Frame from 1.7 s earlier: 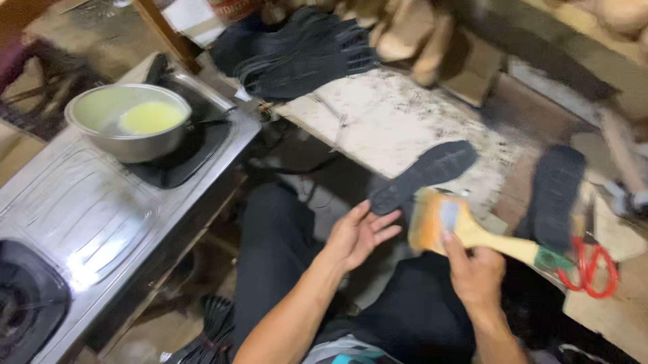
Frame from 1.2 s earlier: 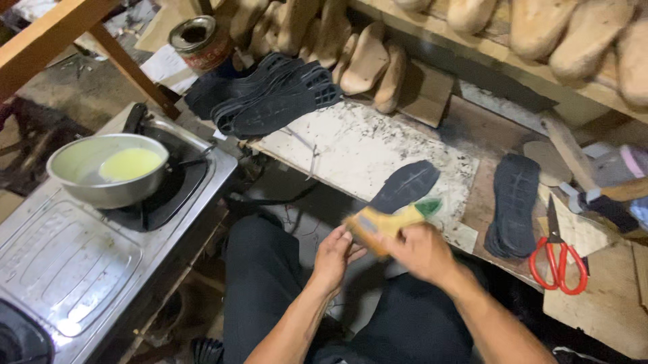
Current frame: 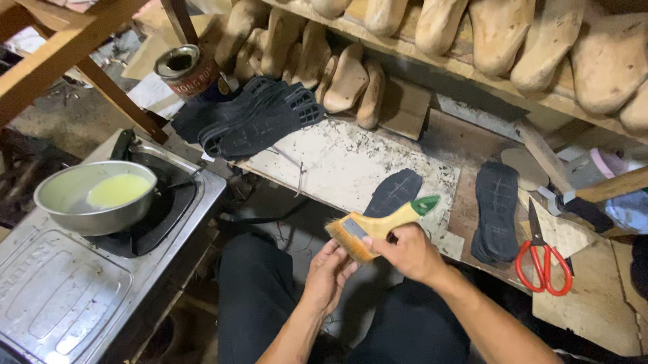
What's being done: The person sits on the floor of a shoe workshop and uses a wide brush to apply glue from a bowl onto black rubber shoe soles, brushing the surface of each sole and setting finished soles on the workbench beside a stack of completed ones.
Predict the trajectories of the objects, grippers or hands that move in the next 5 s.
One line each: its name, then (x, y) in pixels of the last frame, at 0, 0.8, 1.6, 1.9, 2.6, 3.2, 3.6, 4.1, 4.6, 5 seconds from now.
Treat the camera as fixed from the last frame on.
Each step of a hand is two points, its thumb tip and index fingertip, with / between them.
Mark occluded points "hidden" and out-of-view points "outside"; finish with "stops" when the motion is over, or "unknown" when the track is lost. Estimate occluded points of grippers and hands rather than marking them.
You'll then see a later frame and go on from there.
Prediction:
wide brush with green-tipped handle: (377, 226) (417, 262) (397, 303) (426, 253) (409, 189) (397, 202) (374, 236) (438, 155) (459, 181) (393, 181)
black rubber shoe sole: (387, 202) (385, 203) (388, 203) (390, 203) (386, 208) (387, 207) (394, 202) (387, 209) (372, 202) (364, 210)
left hand: (344, 251)/(350, 234) (350, 262)/(357, 232) (341, 258)/(339, 249) (347, 230)/(339, 216) (350, 241)/(355, 228) (358, 243)/(359, 231) (352, 241)/(360, 229) (354, 244)/(353, 226) (334, 231)/(345, 234) (330, 239)/(341, 241)
right hand: (371, 241)/(371, 232) (406, 273)/(408, 266) (383, 309)/(390, 307) (410, 261)/(414, 253) (401, 199)/(407, 200) (395, 213)/(411, 217) (379, 243)/(379, 230) (420, 164)/(429, 163) (436, 188)/(437, 184) (374, 197)/(384, 194)

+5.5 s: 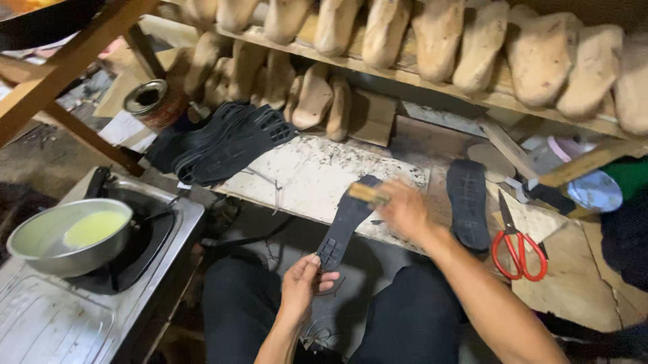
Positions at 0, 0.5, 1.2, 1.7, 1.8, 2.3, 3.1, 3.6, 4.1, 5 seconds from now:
wide brush with green-tipped handle: (367, 193) (375, 318) (375, 305) (375, 297) (364, 298) (356, 295) (380, 281) (360, 157) (342, 225) (360, 227)
black rubber shoe sole: (346, 222) (362, 230) (470, 213) (468, 200) stops
black rubber shoe sole: (243, 150) (243, 150) (243, 150) (243, 150) (243, 150) (225, 152) (326, 202) (328, 204) (335, 200) (339, 197)
left hand: (315, 258)/(324, 257) (339, 255)/(342, 230) (457, 251)/(457, 240) (422, 238)/(421, 220) (376, 214)/(377, 201) (264, 140)/(265, 125) (282, 231)/(289, 219) (299, 242)/(305, 231) (304, 247)/(309, 233) (312, 246)/(316, 231)
right hand: (368, 201)/(373, 192) (368, 322)/(362, 304) (352, 313)/(355, 307) (353, 303)/(352, 286) (346, 299)/(349, 290) (340, 296)/(349, 289) (367, 286)/(365, 280) (350, 165)/(355, 166) (339, 232)/(347, 229) (353, 241)/(359, 241)

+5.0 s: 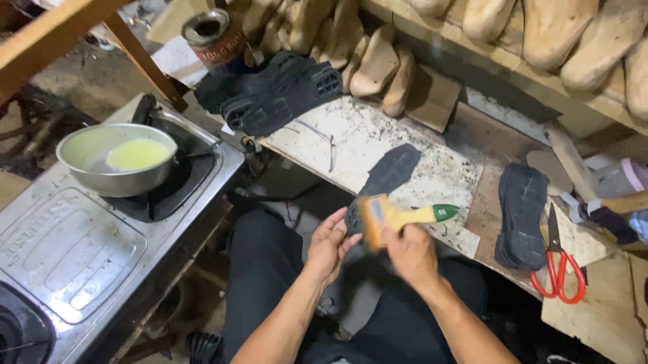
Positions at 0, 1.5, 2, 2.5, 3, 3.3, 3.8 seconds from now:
wide brush with green-tipped handle: (397, 217) (381, 192) (377, 189) (378, 205) (377, 191) (410, 156) (466, 143)
right hand: (388, 231)/(392, 232) (370, 205)/(385, 207) (381, 197)/(386, 188) (375, 216)/(374, 205) (379, 202)/(390, 204) (399, 166)/(411, 167) (452, 140)/(462, 143)

